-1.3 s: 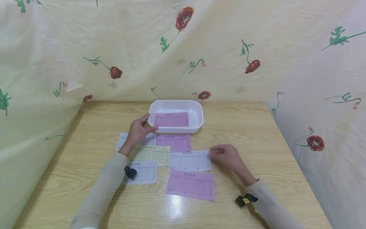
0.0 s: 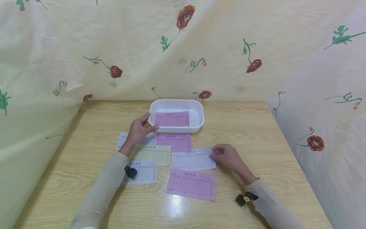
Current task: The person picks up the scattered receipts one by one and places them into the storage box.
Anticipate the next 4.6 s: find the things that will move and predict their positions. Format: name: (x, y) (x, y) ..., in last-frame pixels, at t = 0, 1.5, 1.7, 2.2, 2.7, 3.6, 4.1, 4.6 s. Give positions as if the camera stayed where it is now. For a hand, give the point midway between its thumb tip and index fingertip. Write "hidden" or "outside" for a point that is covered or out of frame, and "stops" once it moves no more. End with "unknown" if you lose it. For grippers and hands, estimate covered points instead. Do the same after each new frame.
white receipt: (194, 160) (221, 148) (221, 145) (219, 135) (214, 122) (189, 106) (177, 107) (171, 113)
right hand: (217, 154) (245, 143) (246, 139) (245, 129) (240, 116) (214, 101) (200, 103) (191, 107)

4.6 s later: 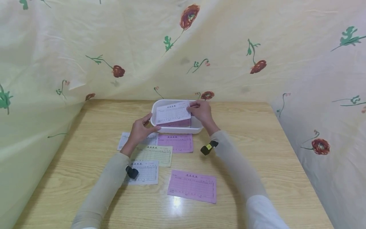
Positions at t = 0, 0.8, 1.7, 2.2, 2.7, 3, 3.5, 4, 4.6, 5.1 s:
white receipt: (173, 113) (174, 121) stops
right hand: (194, 107) (193, 107) (206, 120) (216, 138) (224, 157) (224, 164) (223, 172) (222, 175) (221, 177) (217, 180)

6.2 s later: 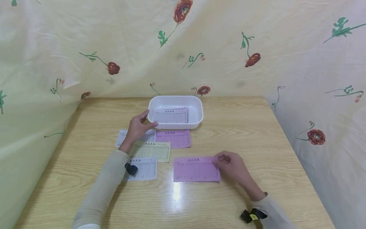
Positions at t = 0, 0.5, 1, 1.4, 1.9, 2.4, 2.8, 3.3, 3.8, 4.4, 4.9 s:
pink receipt: (197, 169) (200, 164) (207, 151) (210, 141) (206, 126) (201, 111) (196, 105) (185, 102) (169, 110) (170, 114) (171, 116)
right hand: (220, 161) (223, 156) (227, 144) (227, 132) (225, 117) (221, 103) (214, 96) (198, 94) (187, 101) (188, 104) (192, 98)

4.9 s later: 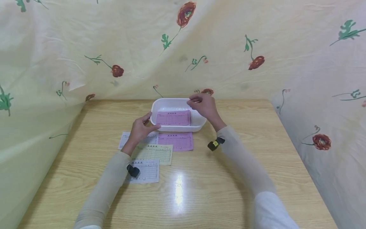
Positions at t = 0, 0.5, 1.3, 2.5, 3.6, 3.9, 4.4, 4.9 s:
pink receipt: (176, 141) (176, 141) (176, 141) (175, 141) (178, 140) (180, 139) (188, 135) (192, 132)
right hand: (194, 101) (201, 109) (203, 135) (197, 137) (198, 136) (200, 134) (208, 130) (214, 126)

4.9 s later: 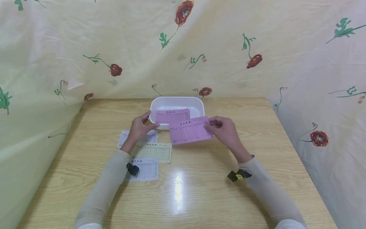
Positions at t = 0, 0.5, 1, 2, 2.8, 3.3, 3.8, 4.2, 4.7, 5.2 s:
pink receipt: (190, 130) (191, 125) (190, 113) (177, 102) (172, 113) (173, 116) stops
right hand: (212, 124) (214, 119) (214, 108) (199, 99) (192, 106) (190, 104) (190, 104) (187, 120) (182, 137) (179, 145)

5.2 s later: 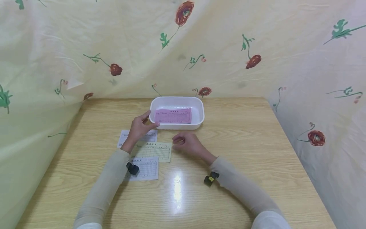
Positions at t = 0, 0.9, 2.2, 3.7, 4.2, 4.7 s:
yellow receipt: (152, 152) (151, 152) (157, 145) (177, 127) (178, 111) (176, 103)
right hand: (179, 144) (172, 145) (178, 138) (200, 120) (201, 106) (199, 99)

